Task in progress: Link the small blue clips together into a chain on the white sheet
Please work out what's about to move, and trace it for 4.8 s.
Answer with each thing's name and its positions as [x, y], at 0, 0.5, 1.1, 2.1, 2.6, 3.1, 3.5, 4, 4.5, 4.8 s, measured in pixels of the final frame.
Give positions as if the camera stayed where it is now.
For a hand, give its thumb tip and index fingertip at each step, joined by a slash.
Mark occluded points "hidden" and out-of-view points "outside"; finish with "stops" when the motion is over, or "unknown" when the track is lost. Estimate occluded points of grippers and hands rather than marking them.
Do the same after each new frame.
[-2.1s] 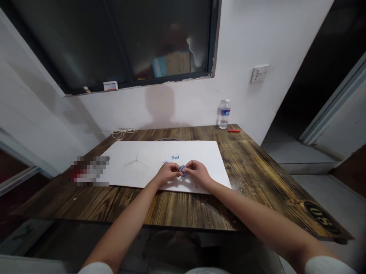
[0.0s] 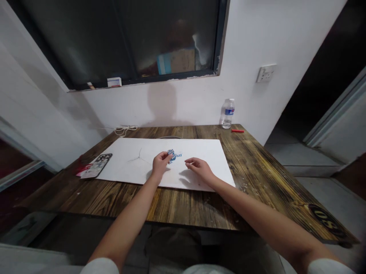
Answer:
small blue clip: [177, 155] [177, 155] [177, 155] [177, 155] [177, 155] [177, 155] [177, 155] [177, 158] [179, 151] [174, 147]
left hand: [174, 155]/[171, 156] [167, 154]/[166, 155] [166, 153]/[163, 157] [168, 154]/[165, 157] [172, 155]/[169, 157] [174, 156]/[171, 159] [168, 152]/[166, 155] stops
right hand: [186, 164]/[185, 163] [184, 155]/[182, 152] [179, 156]/[179, 157] [183, 152]/[178, 148] [173, 152]/[177, 152] [173, 156]/[177, 153] [180, 154]/[178, 152] [180, 161]/[178, 161] [183, 153]/[179, 151] [177, 149]/[177, 147]

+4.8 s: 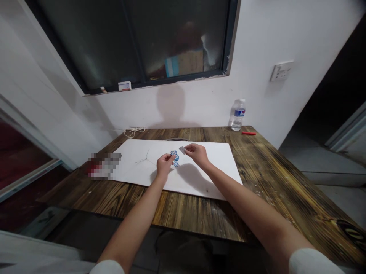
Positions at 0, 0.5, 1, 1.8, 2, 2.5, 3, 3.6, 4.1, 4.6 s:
right hand: [184, 150]/[184, 149] [183, 152]/[182, 153] [177, 155]/[177, 156] [189, 162]/[189, 162] [188, 161]/[190, 162] [189, 162]/[189, 162] [190, 156]/[185, 153] [181, 155]/[184, 155] [180, 154]/[182, 156] unknown

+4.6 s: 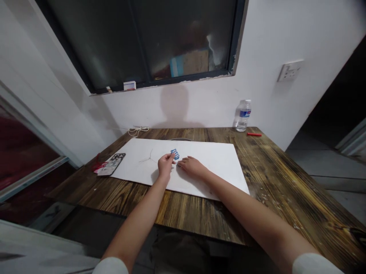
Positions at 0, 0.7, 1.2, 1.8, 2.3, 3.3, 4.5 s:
bunch of small blue clips: [174, 154] [174, 154] [178, 154] [176, 155] [172, 152] [174, 154] [185, 159]
small blue clip: hidden hidden hidden hidden [179, 167] [183, 159] hidden
left hand: [174, 153]/[174, 156] [174, 153]/[173, 155] [179, 155]/[179, 158] [176, 153]/[176, 156] [171, 152]/[171, 154] [173, 152]/[173, 155] [187, 161]/[185, 157]

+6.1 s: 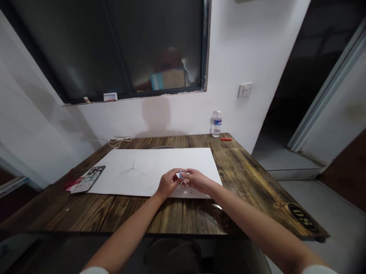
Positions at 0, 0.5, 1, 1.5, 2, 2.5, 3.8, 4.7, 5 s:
bunch of small blue clips: [181, 176] [187, 178] [193, 167] [191, 167] stops
left hand: [183, 178]/[184, 171] [189, 182]/[190, 176] [196, 168]/[196, 168] [193, 167]/[193, 167] [192, 169]/[192, 167] [192, 169]/[193, 168] [191, 168]/[193, 169] [195, 170]/[197, 167] [193, 169]/[193, 165]
right hand: [181, 174]/[181, 174] [189, 174]/[184, 173] [195, 165]/[194, 164] [192, 171]/[192, 169] [192, 170]/[193, 174] [193, 170]/[193, 174] [196, 167]/[196, 173] [193, 171]/[191, 175] [193, 169]/[193, 174]

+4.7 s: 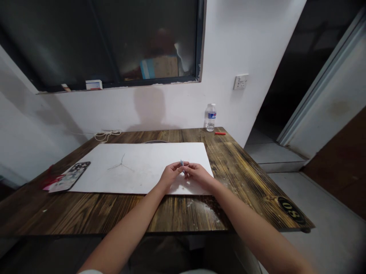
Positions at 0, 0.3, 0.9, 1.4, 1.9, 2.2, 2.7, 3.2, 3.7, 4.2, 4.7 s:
bunch of small blue clips: [182, 165] [181, 163] [184, 166] [186, 167] [185, 166] [185, 168] [185, 168] [182, 167] [181, 167] [182, 165] [175, 160]
left hand: [186, 167]/[188, 163] [184, 165]/[184, 161] [187, 169]/[189, 170] [188, 170]/[190, 173] [187, 169]/[189, 171] [188, 171]/[188, 174] [188, 170]/[188, 175] [183, 165]/[185, 161] [184, 166]/[186, 162] [183, 165]/[185, 161] [181, 162]/[180, 157]
right hand: [184, 167]/[182, 171] [184, 165]/[185, 170] [182, 175]/[179, 161] [184, 173]/[179, 161] [184, 172]/[180, 158] [183, 173]/[178, 159] [183, 175]/[180, 158] [183, 169]/[186, 161] [182, 169]/[184, 166] [182, 169]/[184, 167] [198, 153]/[193, 157]

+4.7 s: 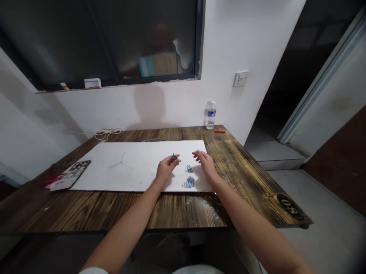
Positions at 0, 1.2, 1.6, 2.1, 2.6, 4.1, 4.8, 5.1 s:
bunch of small blue clips: [174, 158] [174, 155] [180, 163] [175, 162] [185, 170] [177, 168] [185, 165] [185, 166]
left hand: [180, 160]/[179, 155] [177, 158]/[176, 156] [181, 166]/[182, 160] [177, 164]/[176, 160] [185, 171]/[187, 162] [182, 172]/[177, 163] [177, 165]/[171, 158] [183, 171]/[184, 163]
right hand: [197, 151]/[192, 155] [200, 150]/[192, 156] [199, 150]/[192, 156] [199, 150]/[192, 157] [199, 150]/[192, 156] [190, 177]/[186, 172] [189, 174]/[184, 168] [186, 177]/[180, 170]

